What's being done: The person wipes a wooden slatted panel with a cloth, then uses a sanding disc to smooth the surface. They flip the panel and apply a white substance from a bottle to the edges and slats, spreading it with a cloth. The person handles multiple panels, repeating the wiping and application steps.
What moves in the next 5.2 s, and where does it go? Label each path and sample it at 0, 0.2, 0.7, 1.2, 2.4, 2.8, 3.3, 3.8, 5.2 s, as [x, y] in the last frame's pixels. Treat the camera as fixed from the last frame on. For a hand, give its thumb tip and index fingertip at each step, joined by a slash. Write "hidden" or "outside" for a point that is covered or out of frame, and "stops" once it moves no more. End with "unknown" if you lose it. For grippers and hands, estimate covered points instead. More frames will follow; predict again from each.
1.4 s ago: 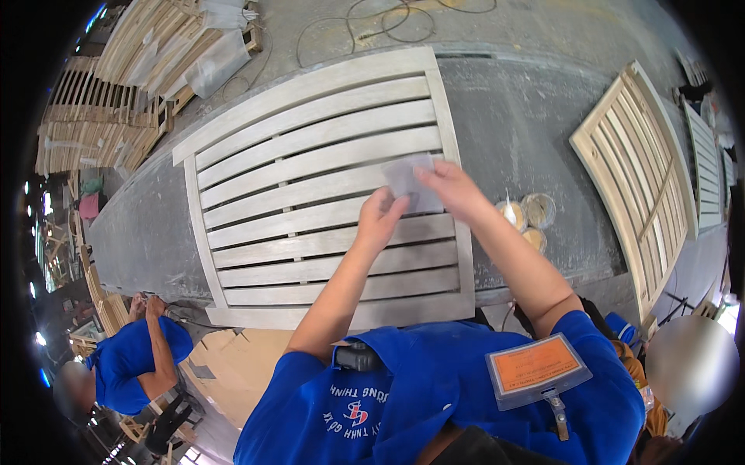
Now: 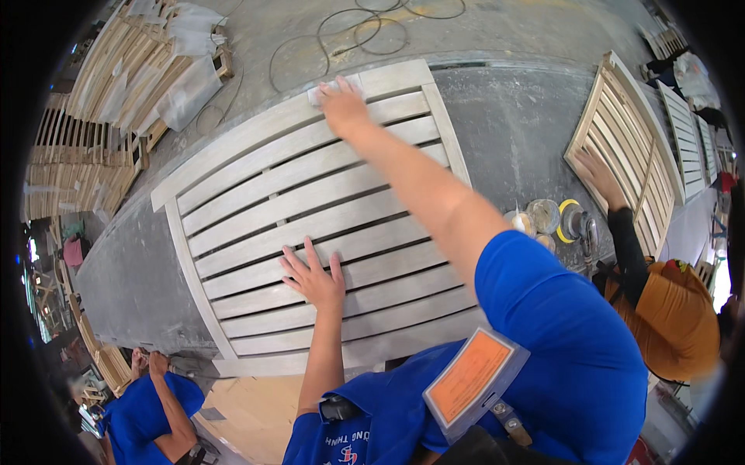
small pale sanding cloth: [334, 90] [422, 86] [396, 102] [310, 128] [233, 156] [240, 149] [348, 182] [485, 236] [532, 312]
whitewashed slatted wooden panel: [320, 223] [320, 223] [320, 223] [324, 238] [297, 232] [298, 254] [326, 261] [339, 263] [351, 277]
left hand: [335, 254]/[306, 238] [335, 249]/[307, 233] [338, 253]/[311, 235] [304, 353]/[311, 346] [300, 344]/[296, 347] [299, 342]/[295, 344] [282, 337]/[262, 351] [456, 286]/[437, 262] [438, 338]/[435, 320]
right hand: [347, 94]/[346, 84] [404, 99]/[395, 83] [385, 118]/[381, 100] [310, 146]/[302, 134] [218, 177]/[211, 167] [218, 169]/[214, 160] [341, 114]/[337, 105] [486, 243]/[477, 227] [529, 319]/[529, 317]

